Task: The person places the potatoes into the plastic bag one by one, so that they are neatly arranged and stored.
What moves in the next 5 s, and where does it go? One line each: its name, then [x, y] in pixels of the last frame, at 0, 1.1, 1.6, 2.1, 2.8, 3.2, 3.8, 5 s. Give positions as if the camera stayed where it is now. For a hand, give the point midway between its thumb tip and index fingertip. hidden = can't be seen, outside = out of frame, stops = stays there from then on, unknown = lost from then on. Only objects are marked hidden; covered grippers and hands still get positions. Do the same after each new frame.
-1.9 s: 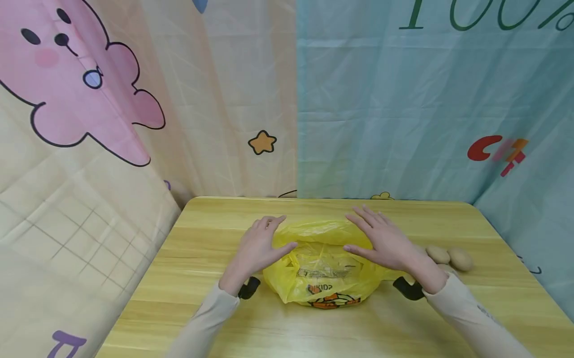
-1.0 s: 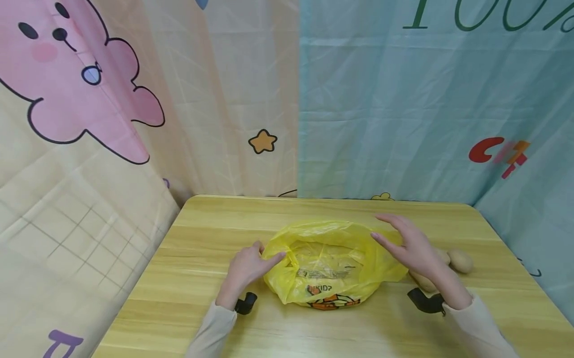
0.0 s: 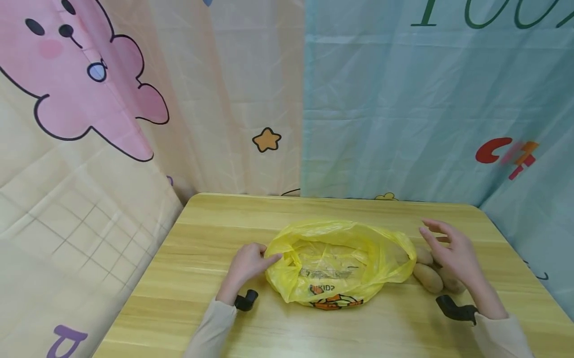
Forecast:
right hand: [423, 228] [423, 246] [418, 253] [419, 256] [418, 255] [417, 256] [416, 254] [424, 244]

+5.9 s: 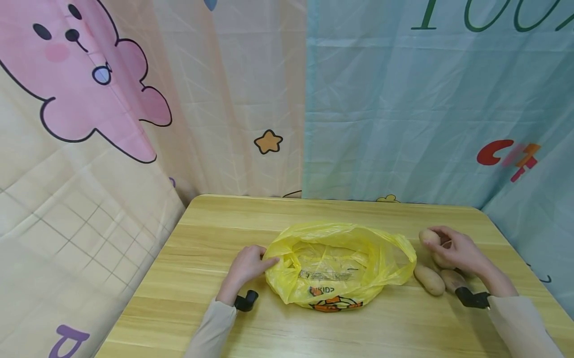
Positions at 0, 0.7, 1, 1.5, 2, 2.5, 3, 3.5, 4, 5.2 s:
small tan potato: [430, 238] [421, 228] [413, 225] [399, 227] [387, 234] [376, 236] [362, 239] [345, 242] [332, 245] [320, 250]
right hand: [428, 236] [418, 228] [409, 226] [395, 229] [383, 235] [371, 239] [356, 243] [339, 247] [326, 250] [312, 255]

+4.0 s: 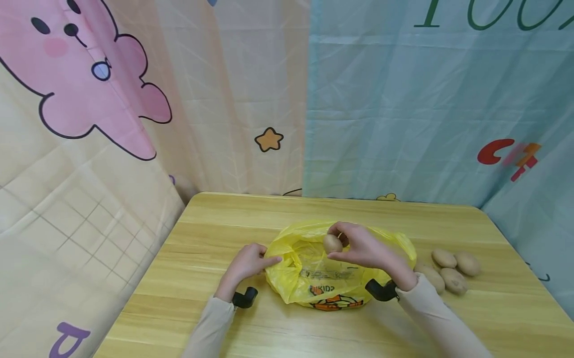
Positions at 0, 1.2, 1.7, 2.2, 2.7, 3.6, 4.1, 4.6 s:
small tan potato: [333, 244] [320, 249] [317, 252] [315, 253] stops
right hand: [326, 248] [312, 254] [311, 257] stops

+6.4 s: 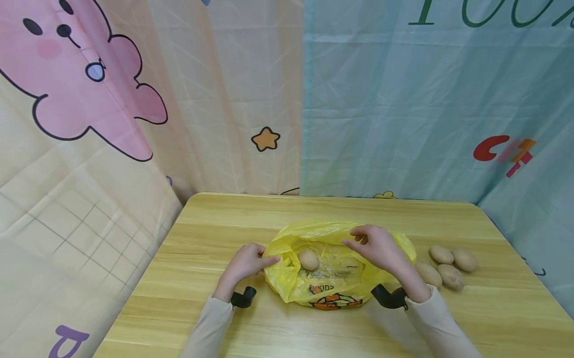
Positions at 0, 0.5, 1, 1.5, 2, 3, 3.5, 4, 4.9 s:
right hand: [346, 240] [364, 227] [381, 223] [399, 222] [418, 225] [430, 240] [431, 244] [430, 246] [430, 249]

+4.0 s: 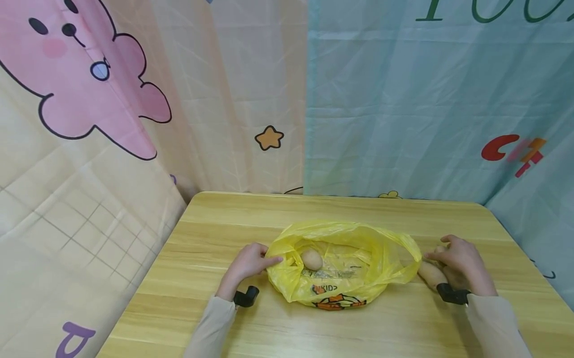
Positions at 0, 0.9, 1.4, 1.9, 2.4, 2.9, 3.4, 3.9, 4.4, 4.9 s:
oval tan potato: [441, 255] [439, 254] [437, 253] [436, 252] [435, 250] [436, 246] [437, 242] [435, 236] [433, 233] [430, 230]
right hand: [436, 248] [436, 251] [435, 250] [434, 249] [434, 246] [434, 244] [435, 239] [431, 233] [431, 230] [427, 228]

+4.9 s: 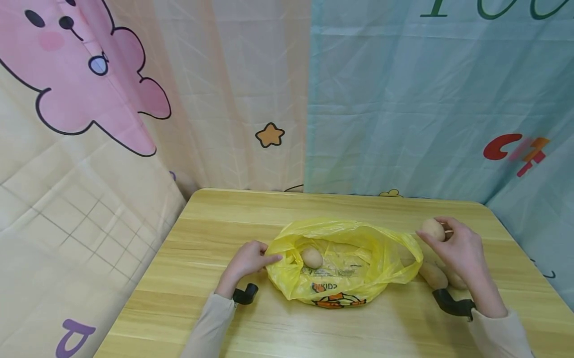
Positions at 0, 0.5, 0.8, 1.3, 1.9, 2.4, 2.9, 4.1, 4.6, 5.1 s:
oval tan potato: [432, 231] [427, 230] [422, 231] [413, 234] [403, 235] [388, 237] [373, 239] [351, 246] [344, 248] [342, 250]
right hand: [428, 227] [421, 227] [414, 228] [406, 231] [397, 233] [379, 237] [364, 240] [341, 247] [337, 249] [335, 251]

